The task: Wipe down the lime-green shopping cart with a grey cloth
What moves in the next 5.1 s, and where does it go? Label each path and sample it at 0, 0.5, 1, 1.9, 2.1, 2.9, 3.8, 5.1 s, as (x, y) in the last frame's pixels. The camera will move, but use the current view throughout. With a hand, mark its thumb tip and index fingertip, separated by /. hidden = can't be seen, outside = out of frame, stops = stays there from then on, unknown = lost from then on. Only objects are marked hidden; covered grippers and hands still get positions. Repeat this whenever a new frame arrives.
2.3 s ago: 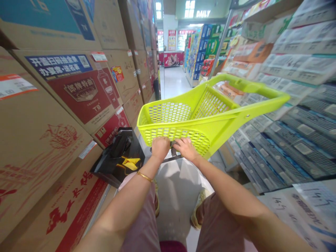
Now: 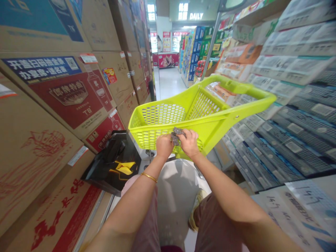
grey cloth: (177, 136) (178, 138) (178, 134) (177, 135) (177, 141) (178, 137) (177, 143) (175, 143)
left hand: (171, 139)/(171, 141) (173, 138)/(172, 140) (172, 139)/(171, 141) (172, 140)/(171, 141) (173, 138)/(171, 141) (172, 140)/(172, 140) (171, 147)/(171, 146) (171, 142)/(169, 144)
right hand: (181, 138)/(176, 136) (182, 139)/(178, 137) (181, 136)/(177, 132) (181, 137)/(178, 134) (179, 146)/(176, 144) (182, 140)/(178, 138) (181, 145)/(178, 139) (178, 146)/(175, 143)

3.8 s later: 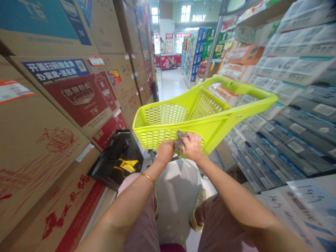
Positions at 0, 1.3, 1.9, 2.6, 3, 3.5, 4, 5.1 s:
grey cloth: (180, 142) (177, 142) (177, 135) (173, 144) (178, 133) (173, 145) (179, 133) (177, 136)
right hand: (183, 144)/(180, 138) (181, 145)/(177, 142) (180, 138)/(176, 133) (176, 147)/(172, 144) (181, 137)/(177, 132) (176, 147)/(172, 145) (181, 136)/(178, 132) (180, 139)/(176, 135)

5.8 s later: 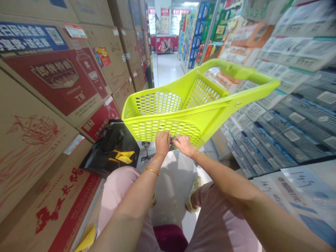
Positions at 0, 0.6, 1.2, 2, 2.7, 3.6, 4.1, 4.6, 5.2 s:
grey cloth: (173, 143) (175, 129) (174, 141) (175, 139) (178, 126) (191, 126) (184, 126) (182, 129) (187, 121)
left hand: (170, 134)/(169, 133) (170, 134)/(170, 135) (171, 134)/(170, 134) (171, 134)/(170, 134) (171, 134)/(170, 134) (180, 134)/(178, 129) (178, 131)/(177, 133) (177, 132)/(176, 132) (179, 128)/(174, 133)
right hand: (176, 144)/(172, 142) (179, 131)/(175, 127) (176, 145)/(173, 143) (178, 141)/(174, 139) (181, 129)/(176, 126) (190, 130)/(191, 122) (184, 130)/(184, 123) (185, 133)/(183, 127) (190, 127)/(187, 120)

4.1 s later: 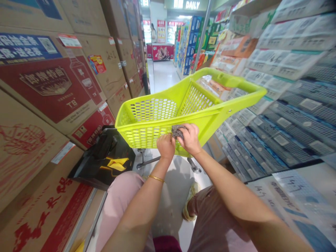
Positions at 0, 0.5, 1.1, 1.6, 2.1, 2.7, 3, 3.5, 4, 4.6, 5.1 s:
grey cloth: (177, 132) (175, 135) (180, 127) (177, 135) (179, 131) (176, 143) (180, 134) (177, 140) (180, 132) (177, 140) (181, 128)
right hand: (178, 136)/(177, 129) (178, 139)/(177, 133) (183, 133)/(180, 127) (180, 138)/(177, 135) (184, 133)/(180, 129) (179, 145)/(176, 142) (184, 137)/(180, 133) (181, 143)/(177, 140) (184, 135)/(180, 131) (180, 143)/(177, 140) (184, 133)/(181, 128)

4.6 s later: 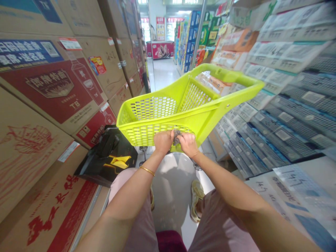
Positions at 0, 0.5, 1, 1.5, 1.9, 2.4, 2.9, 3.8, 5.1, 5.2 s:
grey cloth: (177, 137) (181, 126) (178, 134) (179, 130) (177, 132) (179, 133) (180, 129) (178, 131) (178, 132) (177, 136)
left hand: (174, 130)/(169, 136) (174, 131)/(170, 136) (174, 131)/(170, 136) (174, 131)/(170, 136) (173, 132)/(170, 136) (174, 131)/(170, 136) (173, 131)/(170, 137) (173, 132)/(170, 137) (174, 140)/(173, 140) (172, 140)/(173, 140)
right hand: (180, 140)/(177, 138) (183, 130)/(180, 125) (182, 136)/(178, 133) (183, 134)/(179, 129) (181, 135)/(178, 131) (183, 136)/(178, 132) (182, 132)/(179, 128) (181, 133)/(178, 130) (182, 135)/(178, 131) (182, 137)/(177, 134)

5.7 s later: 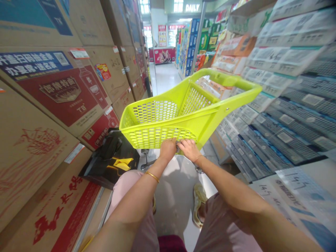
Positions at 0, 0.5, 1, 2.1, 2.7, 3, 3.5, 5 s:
grey cloth: (178, 144) (181, 134) (177, 144) (178, 147) (180, 136) (178, 140) (178, 143) (182, 132)
right hand: (180, 148)/(177, 145) (185, 136)/(181, 132) (180, 149)/(177, 147) (180, 150)/(177, 149) (185, 138)/(180, 134) (182, 142)/(178, 140) (181, 146)/(177, 143) (187, 135)/(182, 131)

